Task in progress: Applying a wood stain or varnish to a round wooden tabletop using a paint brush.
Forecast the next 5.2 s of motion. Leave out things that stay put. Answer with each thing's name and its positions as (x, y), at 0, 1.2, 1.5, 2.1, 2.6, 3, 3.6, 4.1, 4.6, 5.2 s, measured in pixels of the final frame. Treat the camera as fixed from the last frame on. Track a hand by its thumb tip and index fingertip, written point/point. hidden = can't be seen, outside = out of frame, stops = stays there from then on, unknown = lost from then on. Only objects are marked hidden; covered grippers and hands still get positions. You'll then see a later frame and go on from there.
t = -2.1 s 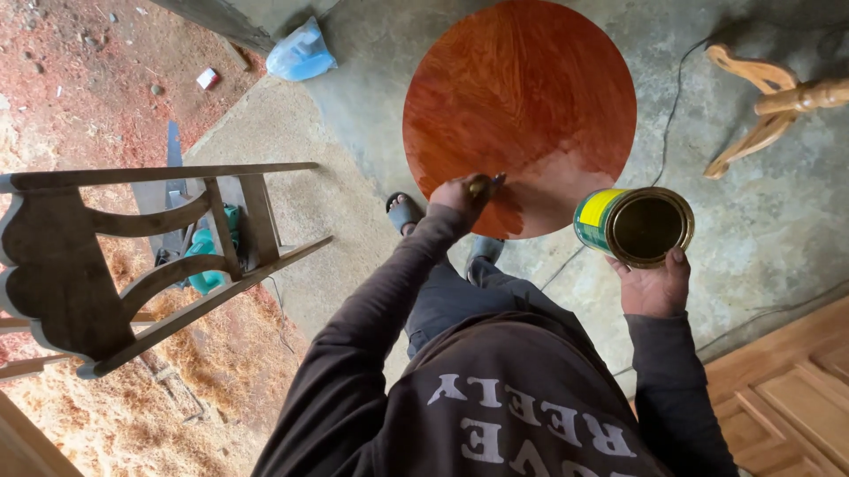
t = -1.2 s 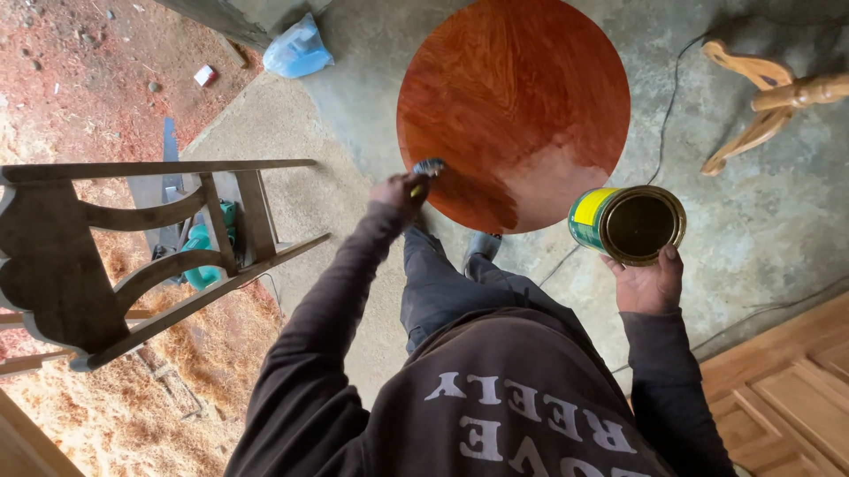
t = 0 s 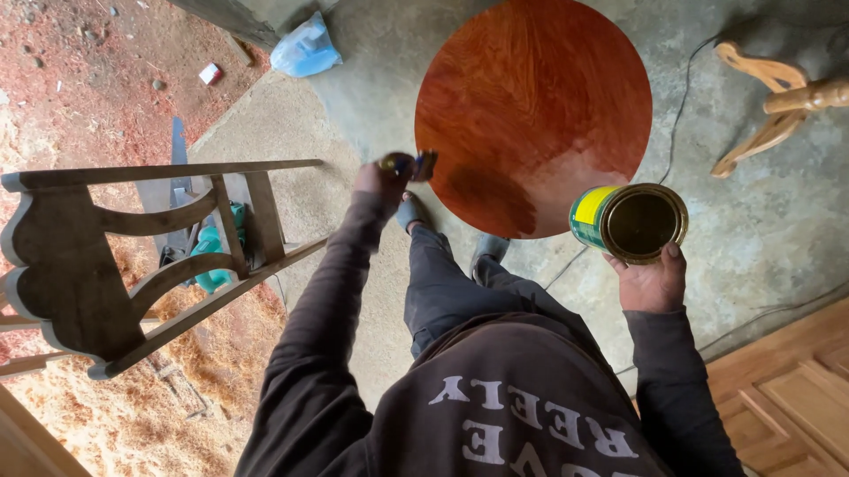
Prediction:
paint brush with blue and yellow handle: (409, 166) (496, 183) (426, 119) (389, 85) (404, 195) (386, 160) (397, 205) (424, 244) (398, 169) (422, 206)
open green and yellow varnish can: (630, 223) (663, 232) (676, 239) (660, 238) (596, 226) (568, 234) (593, 224) (627, 210) (631, 223) (602, 217)
left hand: (421, 166)/(418, 170) (498, 186)/(494, 182) (439, 113)/(429, 115) (383, 74)/(381, 81) (383, 193)/(392, 196) (365, 163)/(375, 164) (377, 211)/(387, 210) (409, 240)/(416, 244) (395, 169)/(397, 162) (425, 221)/(427, 205)
right hand: (672, 247)/(653, 211) (709, 258)/(685, 223) (725, 264)/(697, 226) (708, 263)/(683, 226) (637, 248)/(620, 210) (605, 260)/(595, 218) (638, 247)/(617, 210) (678, 227)/(648, 191) (685, 247)/(652, 206) (647, 242)/(626, 201)

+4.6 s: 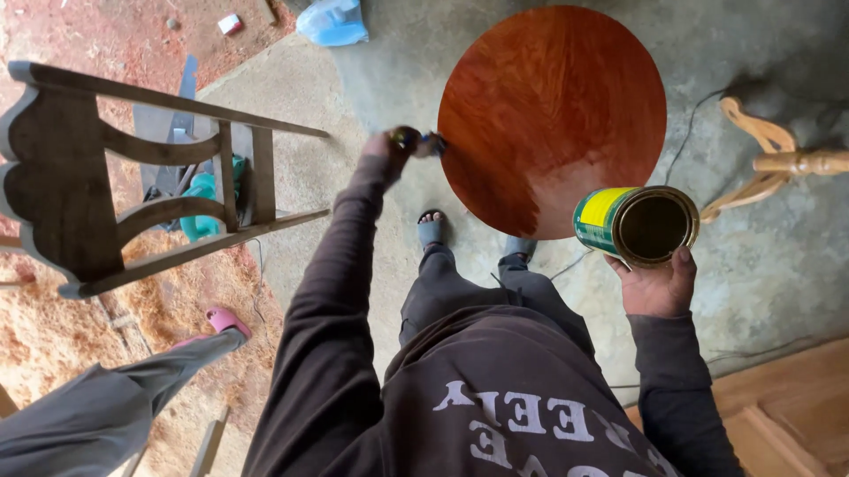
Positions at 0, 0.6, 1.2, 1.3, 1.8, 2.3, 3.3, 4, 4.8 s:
paint brush with blue and yellow handle: (418, 142) (434, 183) (433, 26) (438, 14) (405, 139) (432, 96) (493, 202) (548, 233) (564, 238)
open green and yellow varnish can: (637, 225) (611, 215) (602, 226) (600, 226) (592, 207) (610, 208) (687, 197) (708, 193) (715, 200)
left hand: (415, 141)/(418, 135) (435, 198)/(439, 182) (447, 36)/(441, 31) (452, 18)/(447, 14) (400, 144)/(406, 136) (433, 103)/(437, 94) (495, 208)/(490, 198) (548, 239)/(546, 229) (571, 245)/(566, 235)
right hand: (685, 252)/(657, 214) (652, 241)/(634, 206) (638, 255)/(627, 222) (635, 253)/(626, 220) (627, 230)/(618, 198) (654, 232)/(635, 197) (745, 212)/(709, 184) (769, 208)/(724, 177) (776, 216)/(732, 186)

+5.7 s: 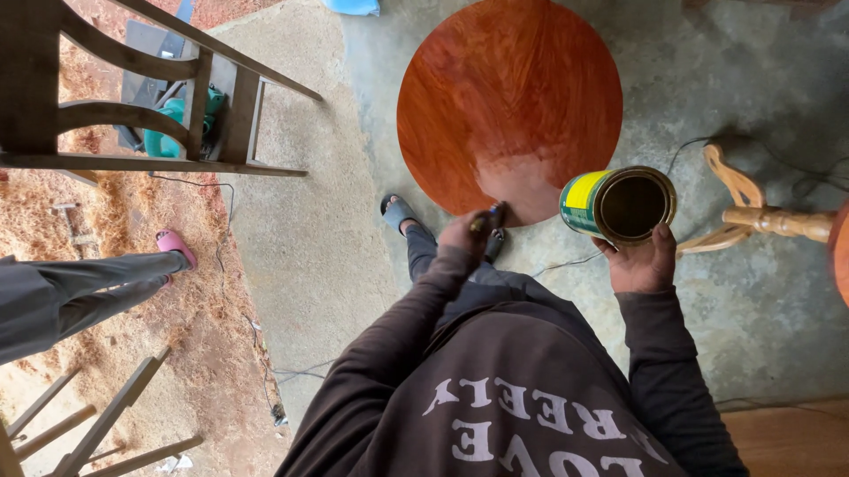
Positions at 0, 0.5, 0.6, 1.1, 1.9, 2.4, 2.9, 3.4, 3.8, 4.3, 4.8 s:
paint brush with blue and yellow handle: (487, 217) (466, 212) (486, 221) (441, 191) (424, 131) (430, 143) (441, 150) (456, 158) (456, 166) (453, 176) (418, 143)
open green and yellow varnish can: (618, 205) (626, 211) (624, 211) (623, 208) (634, 220) (631, 216) (639, 212) (648, 219) (653, 219) (650, 219) (645, 223)
left hand: (493, 226)/(489, 216) (471, 228)/(473, 213) (492, 244)/(493, 216) (446, 188)/(443, 193) (469, 125)/(473, 95) (473, 134)/(477, 102) (484, 147)/(498, 113) (496, 160)/(510, 126) (499, 168)/(513, 137) (497, 177)/(506, 145) (463, 129)/(465, 97)
right hand: (659, 227)/(640, 197) (670, 232)/(646, 202) (670, 231)/(645, 204) (667, 229)/(644, 200) (677, 245)/(660, 216) (674, 238)/(655, 212) (681, 235)/(662, 206) (692, 244)/(672, 216) (696, 245)/(675, 216) (692, 244)/(674, 214) (689, 250)/(669, 219)

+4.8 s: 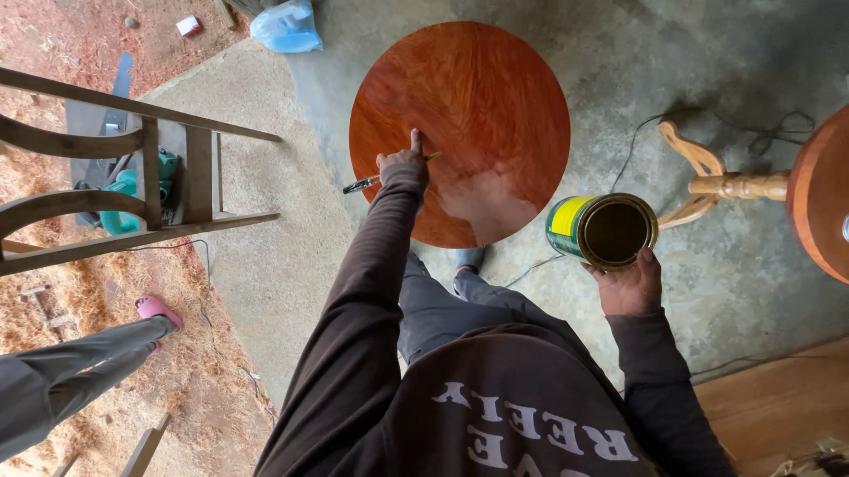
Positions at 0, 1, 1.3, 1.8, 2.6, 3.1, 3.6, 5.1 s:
paint brush with blue and yellow handle: (375, 179) (340, 147) (353, 69) (349, 97) (467, 234) (429, 175) (480, 242) (450, 249)
open green and yellow varnish can: (602, 231) (591, 225) (583, 215) (585, 211) (604, 213) (589, 225) (590, 231) (584, 223)
left hand: (417, 158)/(413, 127) (381, 127)/(378, 92) (354, 81)/(353, 70) (367, 98)/(357, 97) (472, 251)/(474, 230) (435, 177)/(439, 161) (478, 245)/(481, 236) (457, 260)/(451, 252)
right hand: (647, 253)/(625, 221) (633, 242)/(613, 216) (626, 233)/(607, 206) (629, 229)/(607, 198) (651, 236)/(627, 203) (633, 244)/(610, 214) (632, 251)/(610, 222) (628, 241)/(605, 214)

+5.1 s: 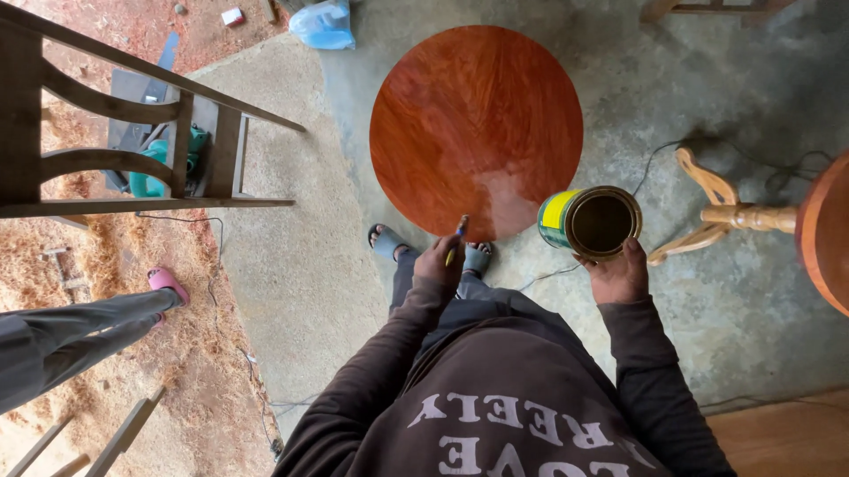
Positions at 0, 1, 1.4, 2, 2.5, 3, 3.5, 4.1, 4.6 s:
paint brush with blue and yellow handle: (458, 236) (448, 244) (493, 241) (520, 234) (500, 241) (522, 224) (518, 220) (517, 210) (522, 218)
open green and yellow varnish can: (590, 221) (611, 257) (641, 217) (642, 188) (637, 199) (658, 198) (665, 191) (677, 184) (679, 178)
left hand: (463, 247)/(459, 239) (453, 247)/(447, 242) (502, 248)/(495, 239) (526, 237)/(519, 234) (513, 251)/(505, 235) (524, 226)/(519, 220) (536, 229)/(525, 213) (525, 208)/(516, 204) (530, 223)/(520, 209)
right hand: (632, 240)/(612, 215) (656, 282)/(632, 249) (692, 231)/(660, 203) (695, 189)/(658, 167) (691, 207)/(656, 181) (716, 206)/(677, 178) (725, 198)/(685, 173) (737, 190)/(694, 167) (735, 178)/(694, 162)

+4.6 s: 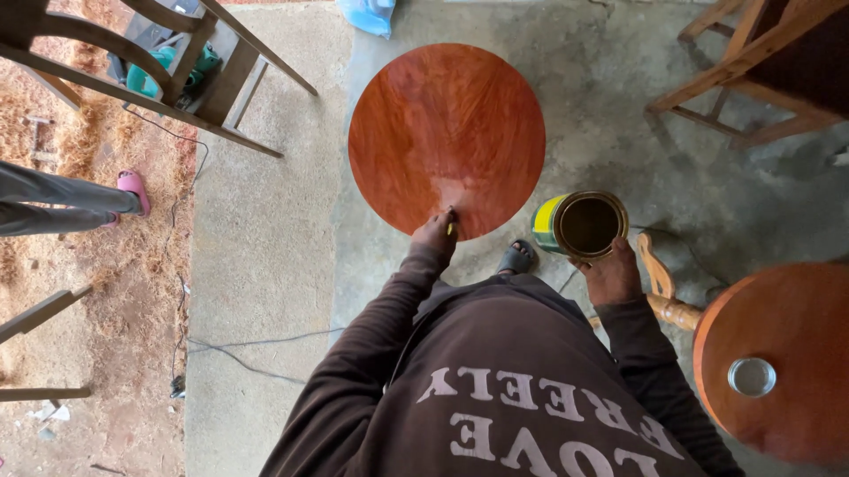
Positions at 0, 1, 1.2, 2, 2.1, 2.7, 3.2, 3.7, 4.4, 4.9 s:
paint brush with blue and yellow handle: (451, 221) (435, 267) (430, 269) (424, 255) (422, 253) (420, 254) (409, 254) (412, 259) (365, 252) (375, 241)
open green and yellow varnish can: (581, 225) (483, 245) (456, 252) (426, 263) (426, 262) (425, 259) (430, 256) (432, 251) (438, 245) (436, 245)
left hand: (456, 228)/(453, 213) (434, 282)/(428, 266) (429, 286)/(424, 271) (424, 267)/(424, 248) (424, 266)/(428, 247) (422, 265)/(421, 247) (404, 270)/(407, 253) (413, 272)/(414, 256) (356, 256)/(359, 245) (332, 232)/(345, 233)
right hand: (619, 238)/(599, 218) (514, 254)/(514, 216) (485, 260)/(486, 222) (446, 272)/(455, 229) (446, 271)/(457, 228) (446, 267)/(456, 226) (452, 264)/(459, 225) (453, 260)/(466, 223) (461, 255)/(469, 218) (460, 255)/(463, 216)

